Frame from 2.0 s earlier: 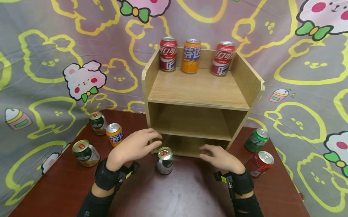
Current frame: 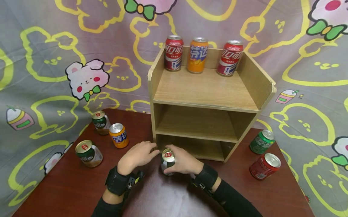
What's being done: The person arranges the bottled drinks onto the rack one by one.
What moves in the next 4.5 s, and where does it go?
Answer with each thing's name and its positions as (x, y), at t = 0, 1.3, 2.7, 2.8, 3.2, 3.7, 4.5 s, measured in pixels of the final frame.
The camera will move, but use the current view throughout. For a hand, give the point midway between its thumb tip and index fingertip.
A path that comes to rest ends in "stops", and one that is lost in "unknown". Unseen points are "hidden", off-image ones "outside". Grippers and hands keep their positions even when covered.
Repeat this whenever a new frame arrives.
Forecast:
green and white kvass can: (169, 162) (175, 158) (195, 121) (195, 115) (196, 98) (197, 86) (191, 78)
right hand: (164, 159) (171, 156) (189, 114) (189, 107) (191, 89) (191, 72) (184, 63)

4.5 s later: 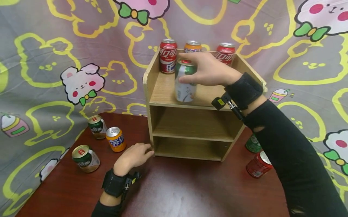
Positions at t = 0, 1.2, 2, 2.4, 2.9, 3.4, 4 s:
green and white kvass can: (185, 80) (180, 76) (175, 73) (174, 71) (172, 70) (168, 67) (167, 65)
right hand: (179, 66) (174, 65) (169, 63) (167, 61) (168, 62) (164, 59) (162, 58)

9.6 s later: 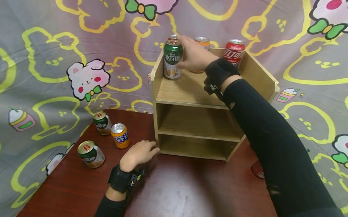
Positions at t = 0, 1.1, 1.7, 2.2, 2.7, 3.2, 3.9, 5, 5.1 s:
left hand: (158, 149) (157, 148) (157, 148) (154, 146) (152, 144) (146, 142) (126, 127) (125, 130) (125, 131)
right hand: (176, 50) (199, 103) (199, 139) (200, 156) (206, 158) (206, 160) (204, 161) stops

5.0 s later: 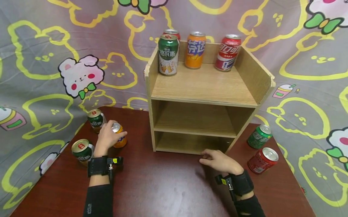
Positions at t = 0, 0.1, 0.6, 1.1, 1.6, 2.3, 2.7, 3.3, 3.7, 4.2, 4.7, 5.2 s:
orange Fanta can: (118, 135) (118, 135) (120, 137) (121, 139) (125, 143) (136, 151) (152, 148) (174, 135) (187, 125) (202, 103) (201, 82) (198, 76)
left hand: (120, 128) (120, 129) (122, 130) (123, 132) (128, 135) (143, 146) (159, 143) (181, 127) (197, 114) (213, 87) (217, 59) (210, 52)

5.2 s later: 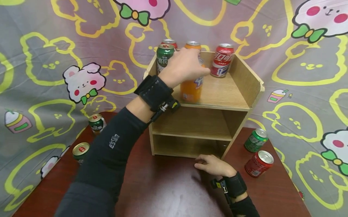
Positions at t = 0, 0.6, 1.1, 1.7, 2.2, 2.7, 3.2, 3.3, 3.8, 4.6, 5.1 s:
orange Fanta can: (192, 80) (192, 79) (192, 79) (192, 76) (191, 71) (190, 69) (191, 66) stops
left hand: (204, 59) (204, 64) (207, 64) (207, 61) (205, 57) (201, 57) (201, 54) stops

